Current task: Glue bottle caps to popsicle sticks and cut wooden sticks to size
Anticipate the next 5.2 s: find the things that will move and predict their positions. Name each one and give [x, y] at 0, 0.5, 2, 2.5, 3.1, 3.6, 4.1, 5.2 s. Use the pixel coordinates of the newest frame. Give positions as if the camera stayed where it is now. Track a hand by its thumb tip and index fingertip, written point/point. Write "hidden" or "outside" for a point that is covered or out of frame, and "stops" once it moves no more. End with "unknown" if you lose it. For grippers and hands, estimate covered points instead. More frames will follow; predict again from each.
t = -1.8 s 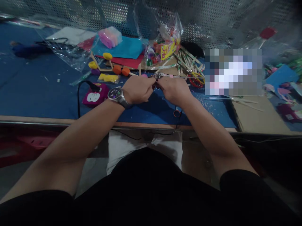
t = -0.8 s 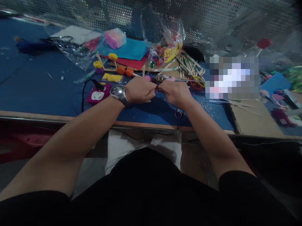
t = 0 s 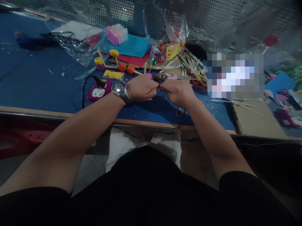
thin round wooden stick: [159, 85] [159, 86] [169, 95] [157, 106] [163, 105] [165, 104] [167, 104] [167, 104]
red and black utility knife: hidden hidden hidden [195, 108] [176, 118] [170, 124] [172, 121] [169, 126]
left hand: [155, 90]/[150, 94] [155, 91]/[150, 94] [155, 100]/[152, 102] [141, 109]/[142, 107] [152, 112]/[153, 110] [154, 116]/[154, 112] [158, 127]/[159, 111] [159, 127]/[161, 111]
right hand: [165, 89]/[159, 89] [164, 89]/[159, 90] [186, 94]/[182, 88] [193, 112]/[195, 104] [184, 129]/[177, 117] [170, 131]/[168, 119] [174, 129]/[169, 114] [171, 133]/[165, 117]

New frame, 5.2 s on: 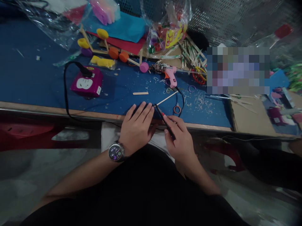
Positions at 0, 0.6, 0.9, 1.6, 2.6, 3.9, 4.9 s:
red and black utility knife: [166, 123] [167, 120] [169, 119] [219, 84] [169, 86] [178, 80] [169, 114]
left hand: [155, 124]/[158, 107] [154, 125]/[158, 106] [155, 124]/[156, 107] [158, 123]/[156, 106] [159, 123]/[155, 103] stops
right hand: [168, 131]/[162, 114] [170, 128]/[164, 113] [171, 127]/[165, 112] [217, 90]/[217, 81] [172, 92]/[165, 80] [175, 88]/[173, 76] [171, 124]/[167, 106]

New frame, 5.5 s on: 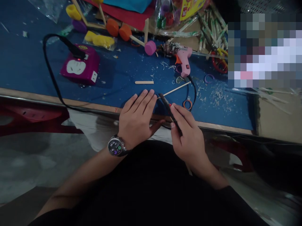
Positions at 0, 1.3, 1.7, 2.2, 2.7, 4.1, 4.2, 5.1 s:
red and black utility knife: [171, 114] [172, 114] [187, 112] [172, 115] [171, 116] [170, 113] [170, 112] [171, 115]
right hand: [175, 125]/[168, 105] [174, 124]/[169, 104] [186, 122]/[185, 101] [175, 126]/[168, 105] [173, 126]/[166, 106] [174, 123]/[168, 105] [174, 122]/[166, 104] [175, 124]/[166, 107]

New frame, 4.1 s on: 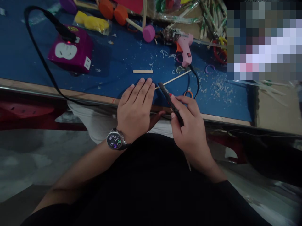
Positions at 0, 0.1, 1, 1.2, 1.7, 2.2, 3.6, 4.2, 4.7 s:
red and black utility knife: [171, 104] [170, 103] [172, 106] [173, 108] [180, 106] [172, 104] [166, 99] [165, 98] [168, 99]
right hand: [175, 114]/[168, 95] [174, 114]/[167, 95] [175, 115]/[166, 98] [178, 119]/[167, 102] [182, 113]/[176, 96] [177, 111]/[170, 94] [173, 111]/[167, 92] stops

